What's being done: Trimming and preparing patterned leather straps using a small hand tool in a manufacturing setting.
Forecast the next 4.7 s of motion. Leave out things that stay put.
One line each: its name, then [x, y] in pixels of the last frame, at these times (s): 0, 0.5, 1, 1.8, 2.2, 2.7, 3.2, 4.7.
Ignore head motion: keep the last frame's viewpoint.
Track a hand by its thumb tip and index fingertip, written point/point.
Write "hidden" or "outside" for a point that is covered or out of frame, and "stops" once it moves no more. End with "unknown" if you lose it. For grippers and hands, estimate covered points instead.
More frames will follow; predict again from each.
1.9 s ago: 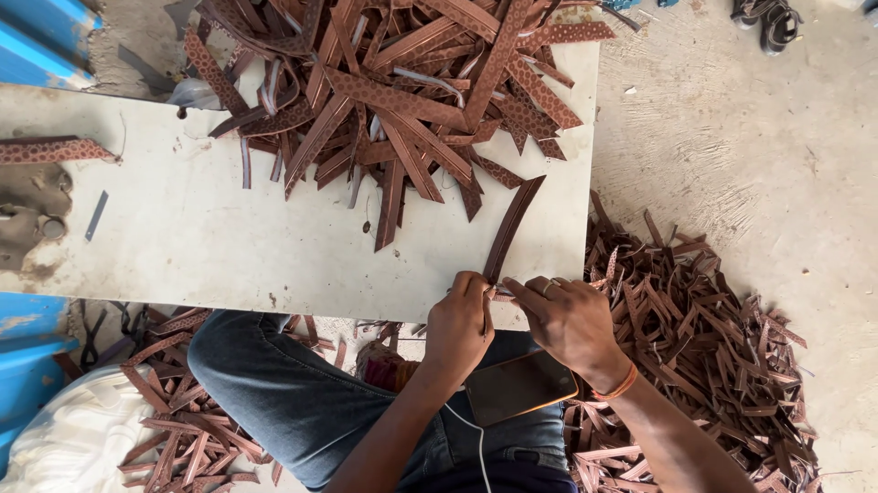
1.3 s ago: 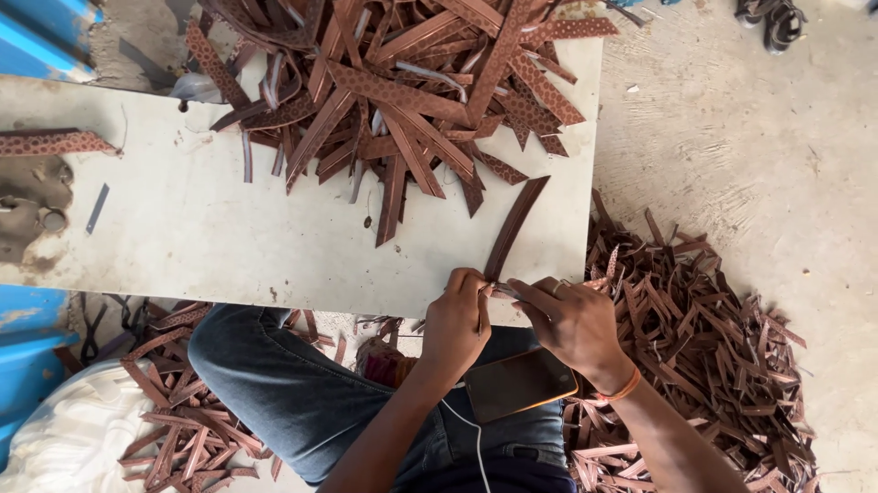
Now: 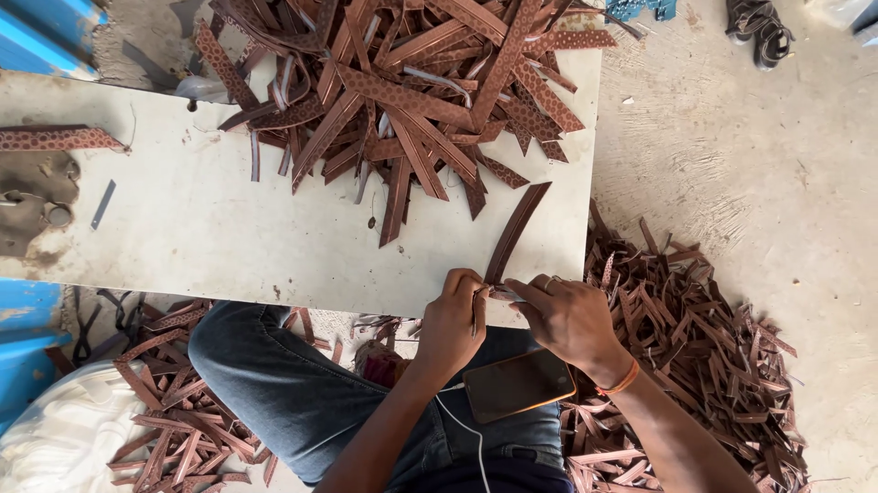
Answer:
small red-handled snips: [509, 293] [510, 294] [512, 295] [508, 294] [509, 294] [510, 291] [567, 299] [549, 270]
brown patterned leather strap: [514, 233] [515, 234] [515, 233] [514, 234] [514, 233] [518, 235] [559, 235] hidden
brown patterned leather strap: [405, 99] [405, 99] [405, 99] [405, 99] [405, 99] [405, 99] [405, 99] [473, 96]
left hand: [487, 292]/[480, 293] [483, 293]/[478, 293] [478, 293]/[476, 293] [481, 294]/[477, 294] [477, 294]/[473, 295] [473, 294]/[472, 295] [392, 297]/[393, 286] [466, 223]/[474, 189]
right hand: [513, 304]/[507, 285] [514, 302]/[510, 283] [517, 304]/[515, 286] [506, 300]/[511, 290] [509, 303]/[515, 289] [512, 297]/[516, 294] [566, 293]/[555, 289] [531, 268]/[516, 256]

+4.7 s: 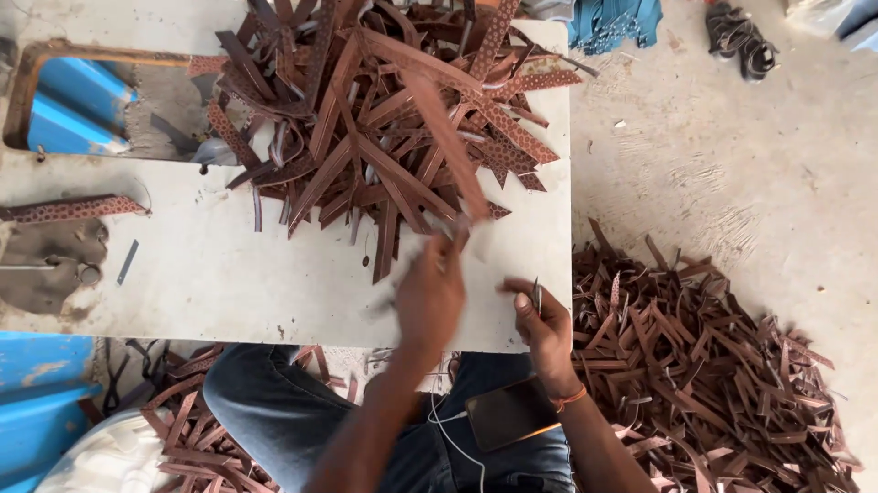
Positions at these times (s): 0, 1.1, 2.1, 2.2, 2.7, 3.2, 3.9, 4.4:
small red-handled snips: [536, 297] [522, 302] [504, 326] [503, 327] [494, 316] [489, 311] [488, 308] [500, 314]
brown patterned leather strap: [447, 144] [492, 245] [502, 254] [499, 255] [499, 254] [490, 253] [484, 241] [492, 246]
left hand: [452, 259]/[456, 226] [493, 317]/[479, 291] [473, 295]/[467, 303] [474, 298]/[467, 304] [475, 299]/[466, 303] [469, 303]/[462, 302] [478, 307]/[471, 307] [469, 300]/[464, 305]
right hand: [517, 297]/[505, 286] [518, 309]/[518, 294] [493, 333]/[504, 308] [488, 334]/[500, 301] [495, 323]/[492, 306] [490, 318]/[493, 306] [492, 312]/[489, 299] [500, 318]/[495, 303]

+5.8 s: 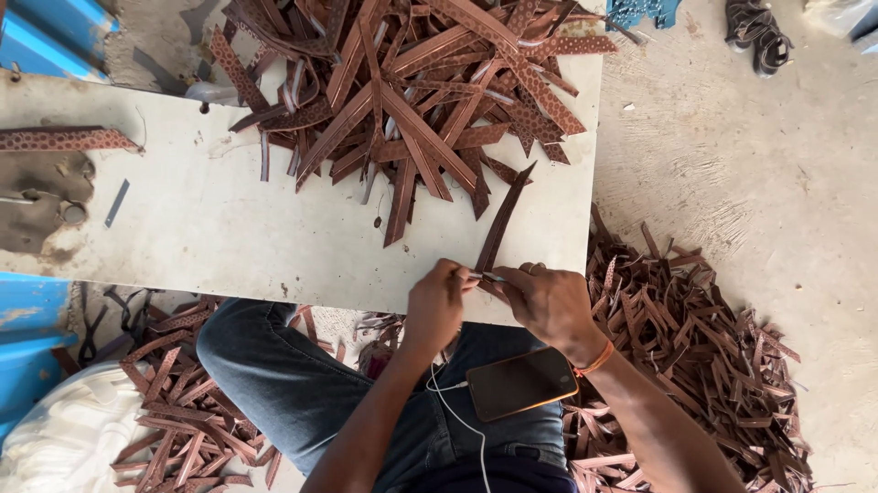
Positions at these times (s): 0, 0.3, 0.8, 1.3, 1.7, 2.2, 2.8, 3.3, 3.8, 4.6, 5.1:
small red-handled snips: [494, 278] [503, 285] [497, 284] [497, 280] [507, 295] [503, 289] [498, 285] [496, 286] [496, 285] [496, 324] [412, 411]
brown patterned leather strap: [502, 219] [508, 223] [503, 222] [507, 221] [511, 228] [504, 223] [511, 227] [512, 229] [510, 230] [465, 253] [381, 298]
left hand: [464, 271]/[464, 276] [468, 275]/[466, 278] [468, 280]/[465, 273] [464, 273]/[462, 276] [460, 273]/[464, 278] [450, 274]/[450, 276] [448, 271]/[452, 273] [449, 273]/[451, 283] [440, 272]/[450, 280] [446, 320]/[450, 319] [389, 370]/[389, 356]
right hand: [496, 284]/[496, 274] [500, 291]/[504, 278] [502, 288]/[508, 288] [496, 285]/[510, 285] [489, 300]/[506, 279] [490, 298]/[503, 267] [493, 288]/[500, 281] [483, 300]/[498, 281] [483, 297]/[500, 282] [494, 320]/[488, 320] [414, 410]/[394, 409]

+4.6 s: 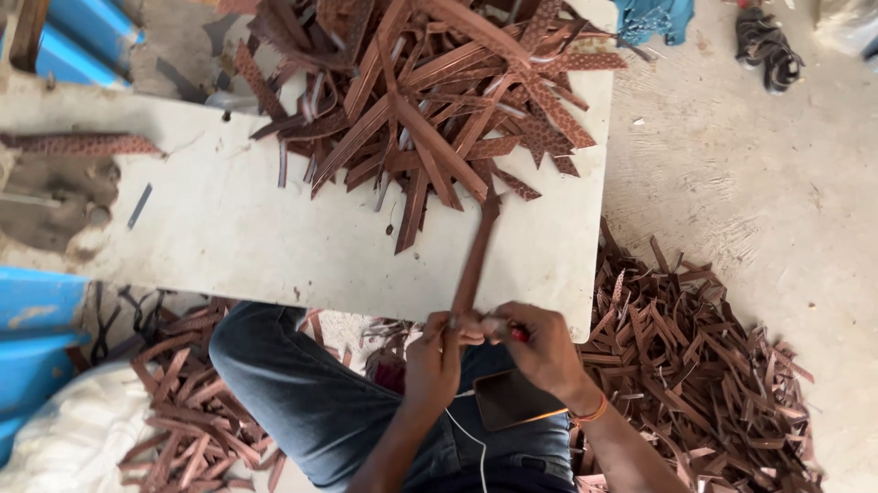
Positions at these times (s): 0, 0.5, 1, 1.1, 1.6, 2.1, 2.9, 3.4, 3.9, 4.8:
small red-handled snips: [505, 330] [422, 413] [550, 302] [542, 303] [508, 310] [519, 277] [544, 311] [522, 304] [516, 292] [522, 294]
brown patterned leather strap: [475, 260] [392, 305] hidden hidden hidden hidden hidden hidden hidden hidden
brown patterned leather strap: [351, 144] [351, 144] [351, 144] [357, 130] [533, 278] [522, 229] [524, 234] [525, 234] [528, 233] [534, 231]
left hand: [456, 325]/[460, 325] [400, 376]/[400, 362] [355, 196]/[345, 179] [348, 146]/[325, 119] [477, 323]/[481, 321] [494, 288]/[489, 263] [494, 285]/[491, 276] [492, 278]/[490, 275] [491, 288]/[491, 277] [492, 276]/[485, 276]
right hand: [503, 327]/[497, 327] [424, 412]/[404, 410] [516, 295]/[501, 295] [521, 295]/[504, 296] [505, 306]/[496, 291] [507, 282]/[512, 266] [527, 308]/[532, 287] [515, 302]/[524, 286] [519, 295]/[524, 281] [519, 294]/[520, 280]

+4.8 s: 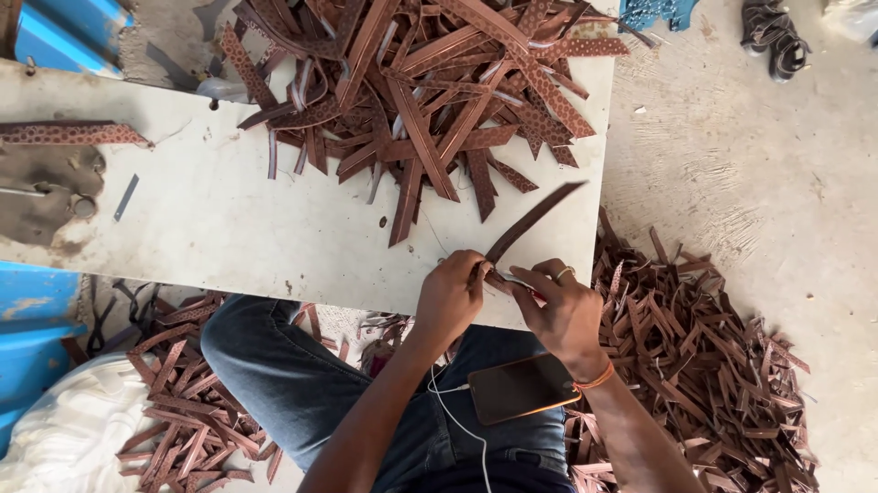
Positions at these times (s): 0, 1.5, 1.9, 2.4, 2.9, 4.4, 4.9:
small red-handled snips: [519, 283] [514, 275] [517, 276] [520, 275] [514, 275] [502, 274] [499, 275]

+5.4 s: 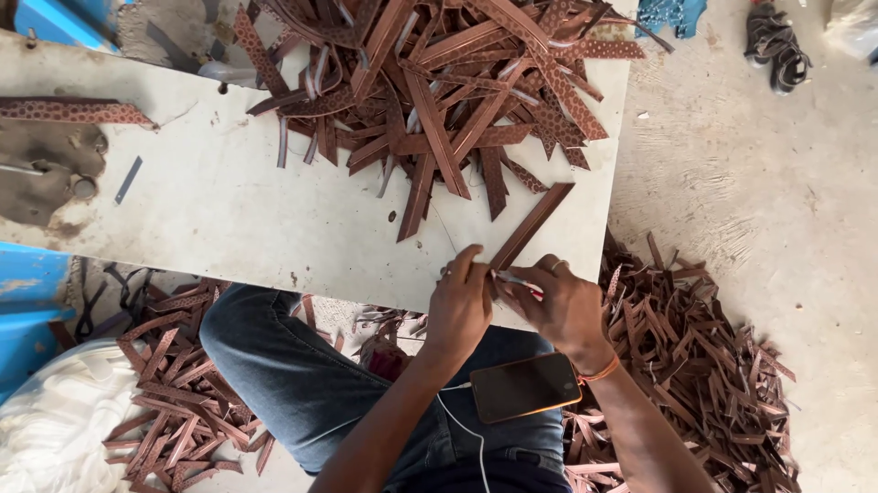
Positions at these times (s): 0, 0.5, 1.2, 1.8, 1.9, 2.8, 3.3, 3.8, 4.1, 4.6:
small red-handled snips: [519, 282] [523, 285] [516, 288] [512, 285] [511, 284] [508, 282] [507, 283] [512, 288] [502, 310] [509, 331]
brown patterned leather strap: [531, 225] [532, 227] [532, 233] [531, 229] [531, 227] [528, 226] [532, 229] [543, 248] [540, 252] [534, 244]
left hand: [482, 283]/[481, 271] [484, 281]/[478, 272] [476, 275]/[474, 273] [481, 280]/[475, 271] [479, 280]/[475, 271] [470, 270]/[466, 264] [468, 273]/[462, 264] [459, 263]/[462, 267] [449, 262]/[452, 268] [281, 342]/[304, 340]
right hand: [515, 281]/[516, 270] [516, 288]/[523, 265] [511, 292]/[516, 278] [504, 291]/[513, 279] [505, 289]/[511, 280] [499, 285]/[507, 271] [503, 287]/[509, 272] [507, 287]/[508, 279] [489, 312]/[511, 291] [496, 316]/[485, 293]

